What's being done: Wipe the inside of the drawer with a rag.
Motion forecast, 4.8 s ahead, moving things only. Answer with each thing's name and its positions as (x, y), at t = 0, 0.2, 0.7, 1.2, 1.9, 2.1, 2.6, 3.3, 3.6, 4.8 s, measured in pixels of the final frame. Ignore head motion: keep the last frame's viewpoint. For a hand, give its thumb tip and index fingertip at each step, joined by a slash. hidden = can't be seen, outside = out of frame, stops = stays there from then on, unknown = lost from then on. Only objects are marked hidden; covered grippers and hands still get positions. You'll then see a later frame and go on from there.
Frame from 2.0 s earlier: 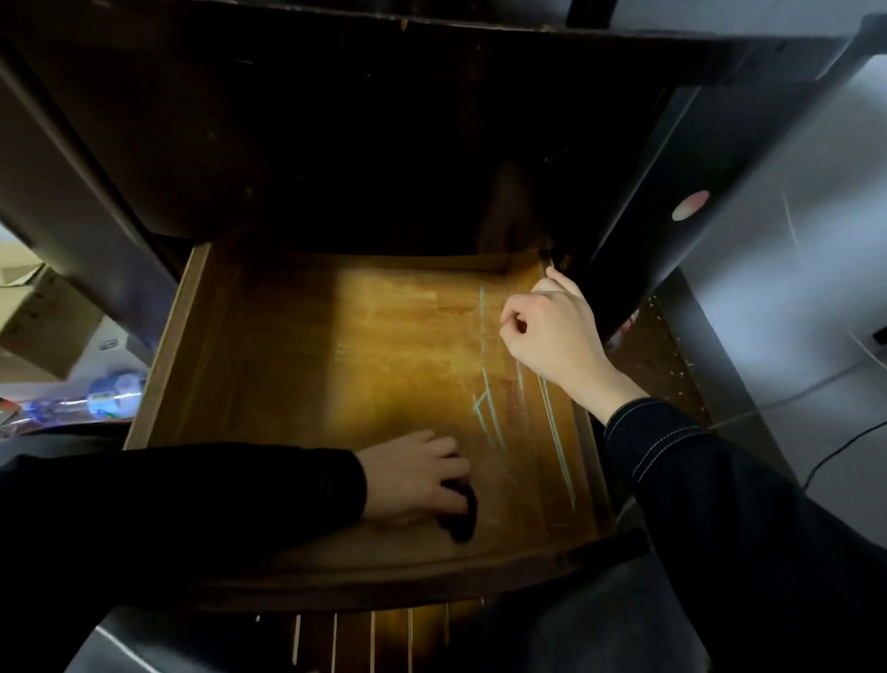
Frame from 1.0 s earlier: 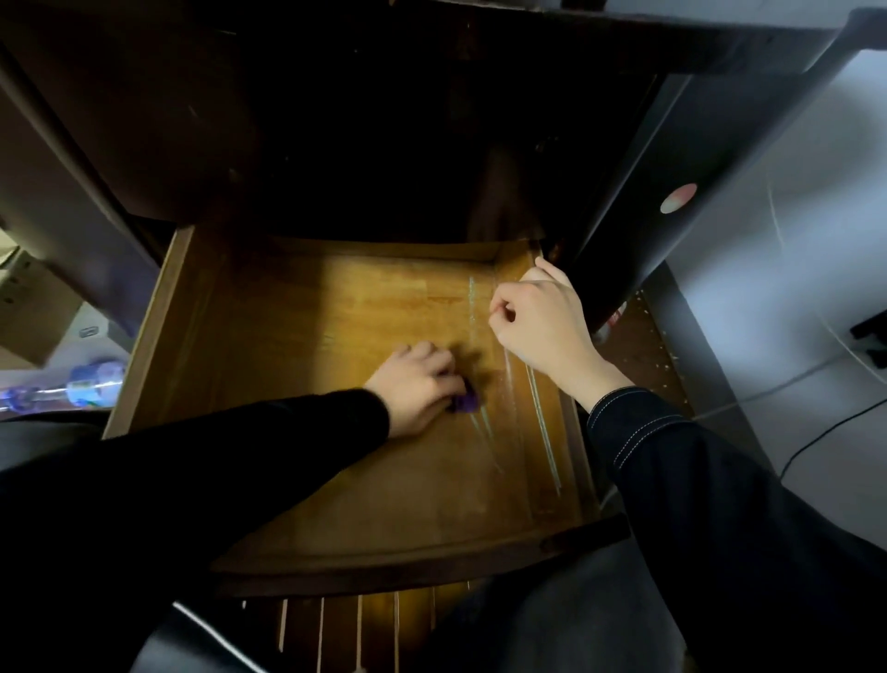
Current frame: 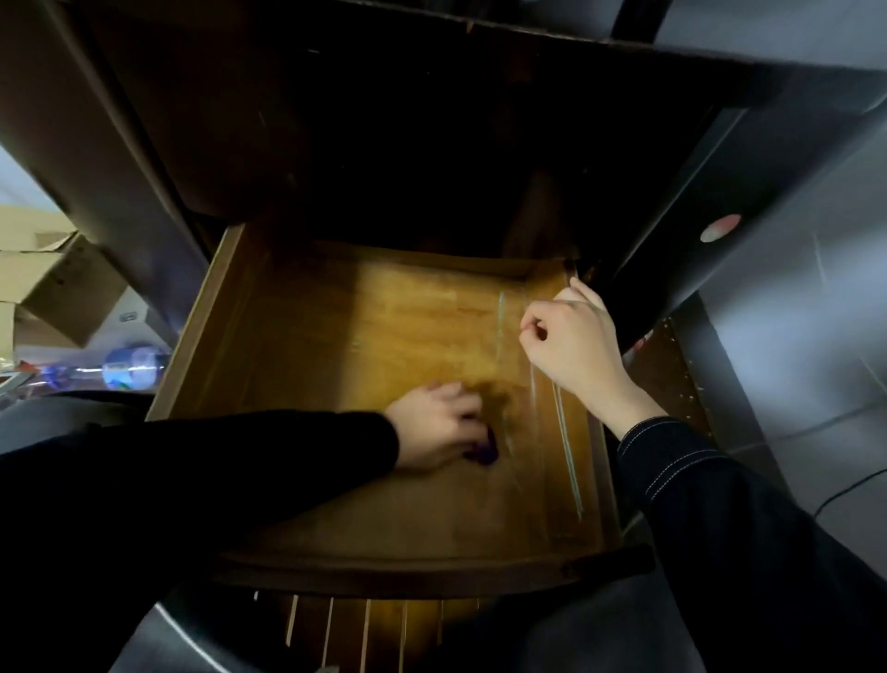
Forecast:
purple rag: (481, 444) (493, 349) (497, 375) (478, 386) (482, 366) (495, 318) (493, 355) (503, 368) (519, 302) (522, 399)
left hand: (474, 446)/(477, 436) (484, 349)/(490, 331) (485, 374)/(495, 362) (451, 415)/(485, 391) (466, 393)/(489, 369) (488, 332)/(506, 315) (491, 384)/(502, 355) (493, 391)/(506, 378) (513, 330)/(522, 308) (520, 403)/(521, 387)

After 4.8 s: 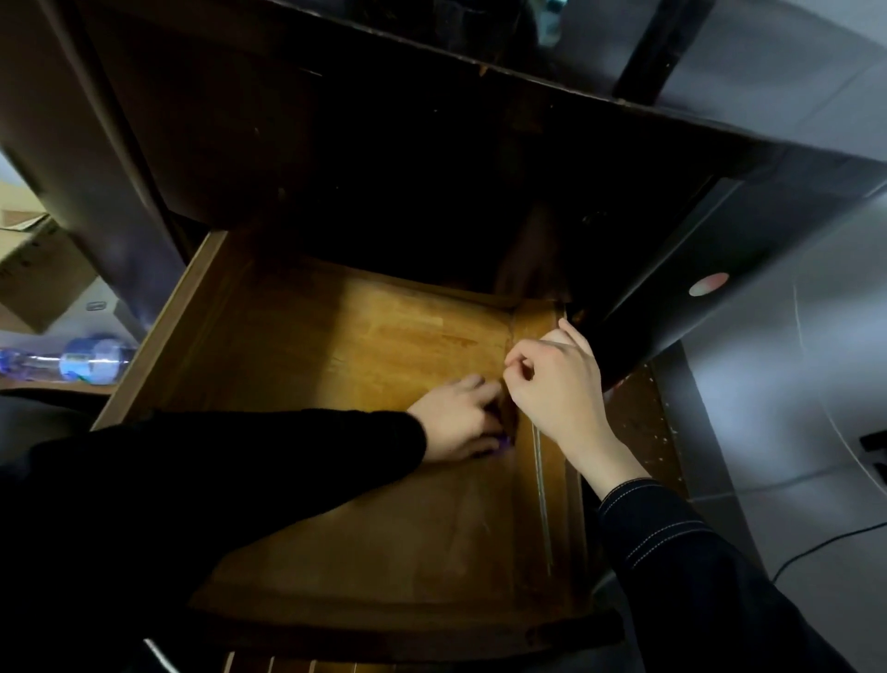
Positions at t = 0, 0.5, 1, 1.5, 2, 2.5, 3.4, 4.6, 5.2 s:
purple rag: (499, 436) (502, 452) (500, 359) (488, 412) (471, 479) (453, 553) (497, 445) (503, 475) (507, 343)
left hand: (497, 440)/(499, 423) (495, 465)/(509, 460) (497, 369)/(494, 361) (486, 413)/(495, 404) (469, 475)/(477, 470) (452, 555)/(462, 550) (496, 448)/(505, 436) (499, 477)/(506, 476) (496, 349)/(498, 340)

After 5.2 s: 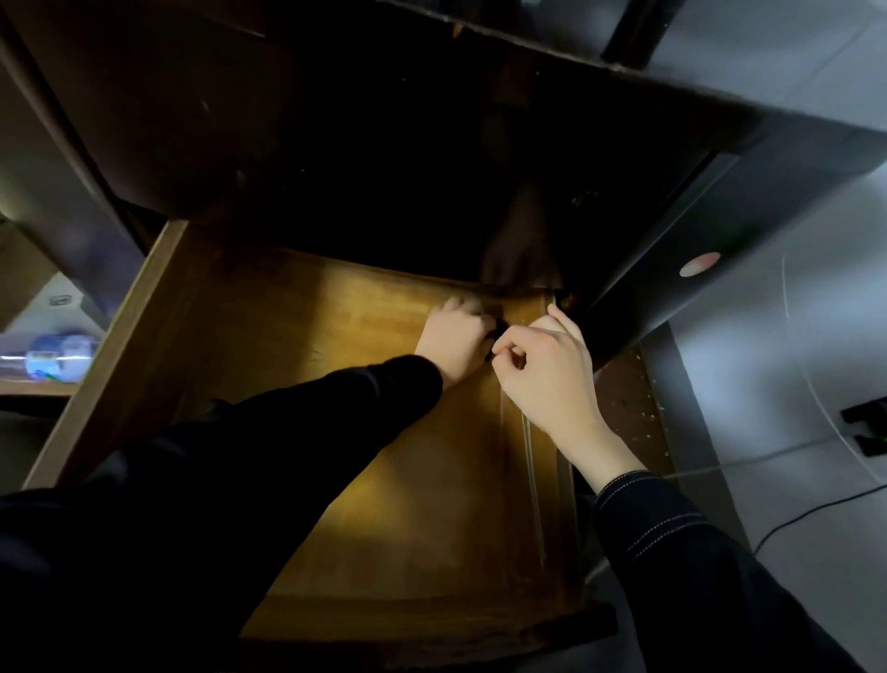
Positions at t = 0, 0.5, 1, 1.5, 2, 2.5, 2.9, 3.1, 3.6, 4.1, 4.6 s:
purple rag: (495, 330) (491, 433) (492, 430) (414, 578) (327, 411) (321, 380) (320, 348) (295, 318) (242, 285) stops
left hand: (484, 337)/(486, 328) (483, 436)/(486, 422) (482, 448)/(489, 416) (399, 570)/(426, 569) (325, 385)/(357, 373) (279, 331)/(298, 316) (153, 255)/(147, 239) (173, 254)/(173, 240) (158, 258)/(178, 244) (153, 260)/(174, 244) (152, 253)/(175, 244)
right hand: (505, 343)/(497, 353) (502, 347)/(497, 357) (502, 347)/(497, 360) (505, 348)/(502, 361) (409, 353)/(404, 334) (295, 388)/(311, 343) (305, 325)/(307, 330) (275, 305)/(281, 303) (236, 289)/(230, 271) (245, 298)/(238, 268) (249, 304)/(239, 280)

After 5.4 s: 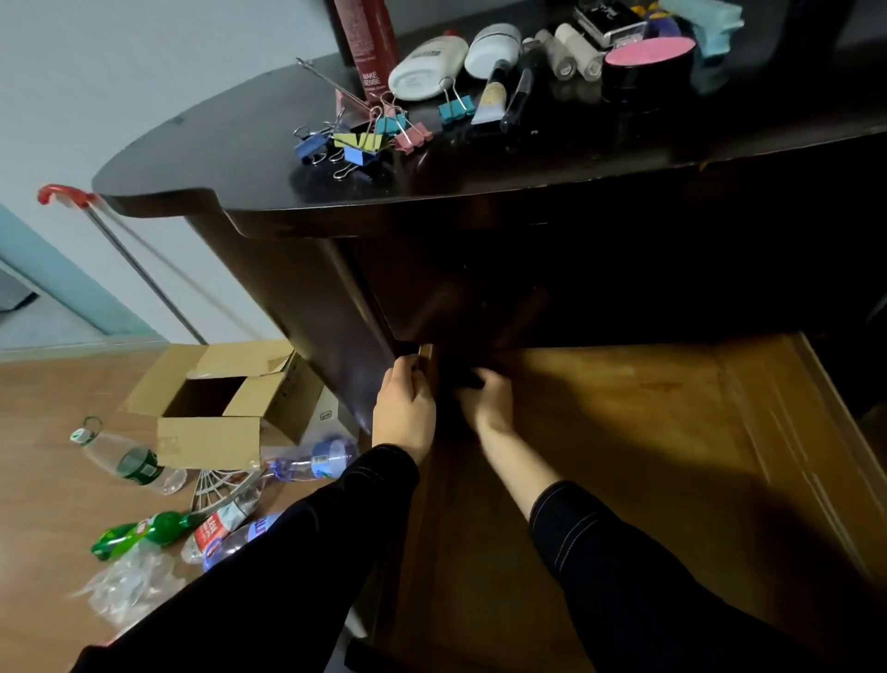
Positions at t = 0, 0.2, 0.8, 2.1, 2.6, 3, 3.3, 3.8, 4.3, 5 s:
purple rag: (464, 379) (457, 367) (454, 369) (457, 399) (457, 386) (454, 411) (454, 400) (454, 426) (454, 413) (455, 428)
left hand: (414, 375)/(422, 364) (414, 374)/(423, 361) (416, 373)/(423, 364) (413, 374)/(421, 363) (413, 373)/(422, 365) (413, 375)/(422, 365) (414, 374)/(424, 366) (412, 377)/(421, 360) (410, 380)/(417, 358) (405, 425)/(421, 433)
right hand: (461, 391)/(459, 373) (453, 386)/(448, 370) (455, 389)/(452, 364) (459, 413)/(449, 389) (450, 409)/(440, 380) (454, 429)/(445, 398) (450, 420)/(439, 390) (462, 444)/(451, 415) (451, 429)/(434, 406) (443, 430)/(442, 417)

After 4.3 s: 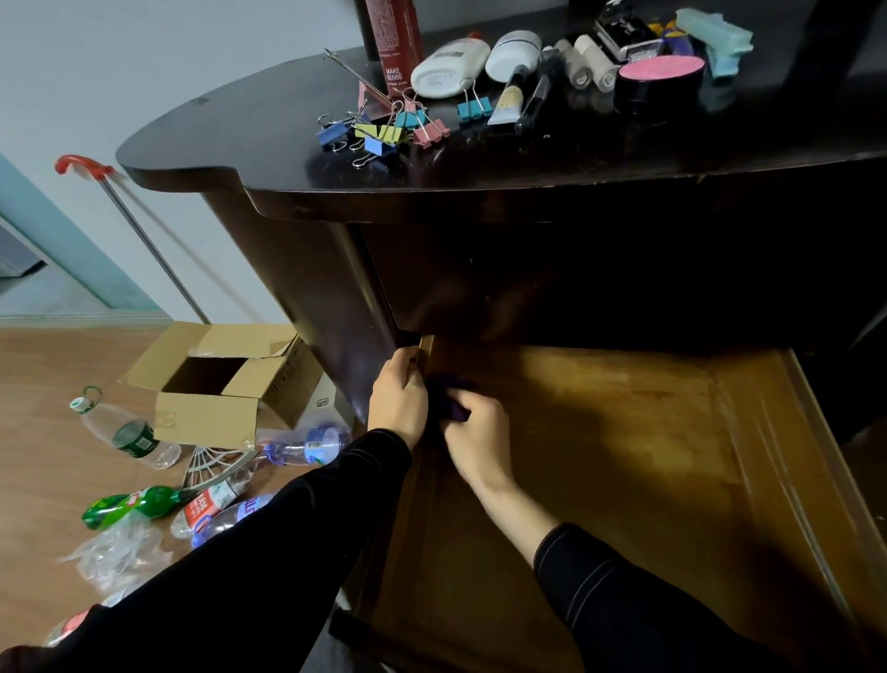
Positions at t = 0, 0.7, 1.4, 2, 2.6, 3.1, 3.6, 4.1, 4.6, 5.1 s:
purple rag: (449, 404) (449, 418) (448, 418) (446, 421) (438, 421) (440, 427) (440, 451) (434, 443) (436, 459) (438, 497)
left hand: (409, 369)/(417, 349) (401, 412)/(416, 420) stops
right hand: (446, 420)/(431, 396) (437, 419)/(437, 407) (436, 425)/(435, 410) (430, 436)/(432, 409) (424, 429)/(424, 403) (418, 444)/(422, 419) (428, 465)/(423, 432) (425, 459)/(418, 430) (430, 487)/(420, 462) (433, 503)/(425, 468)

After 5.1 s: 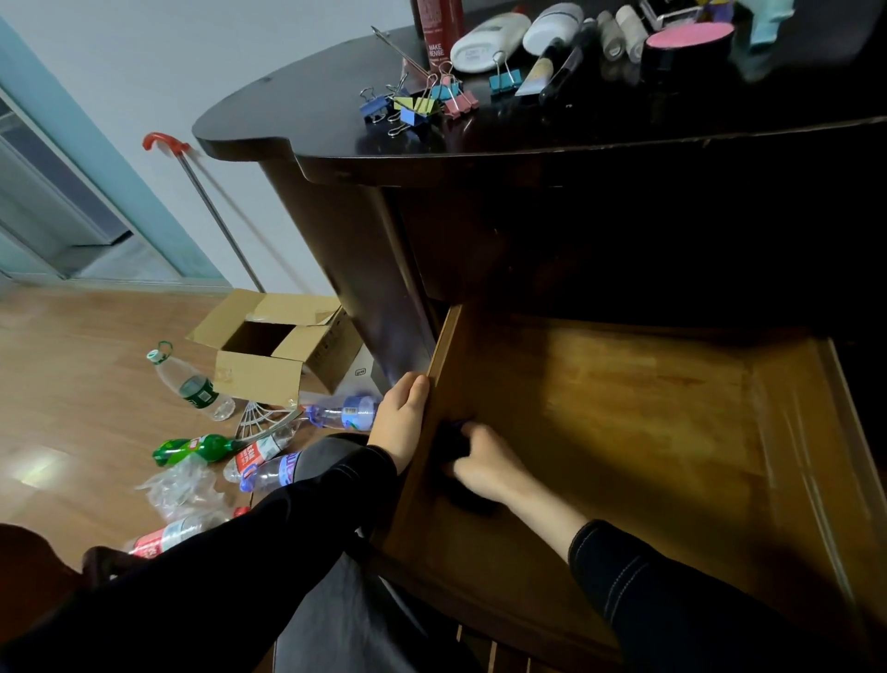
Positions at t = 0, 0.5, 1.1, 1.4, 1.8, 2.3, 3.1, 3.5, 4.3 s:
purple rag: (455, 458) (450, 435) (450, 477) (450, 472) (446, 485) (442, 478) (430, 496) (423, 518) (457, 464)
left hand: (424, 375)/(438, 382) (417, 397)/(430, 397) (414, 407)/(430, 410) (414, 407)/(428, 409) (413, 408)/(425, 415) (412, 409)/(424, 410) (412, 411)/(423, 408) (414, 408)/(428, 418) (412, 409)/(422, 421)
right hand: (449, 462)/(445, 430) (431, 453)/(429, 429) (445, 490)/(440, 461) (438, 490)/(439, 455) (441, 504)/(438, 465) (418, 502)/(424, 475) (405, 527)/(412, 493) (403, 552)/(405, 518) (442, 482)/(452, 443)

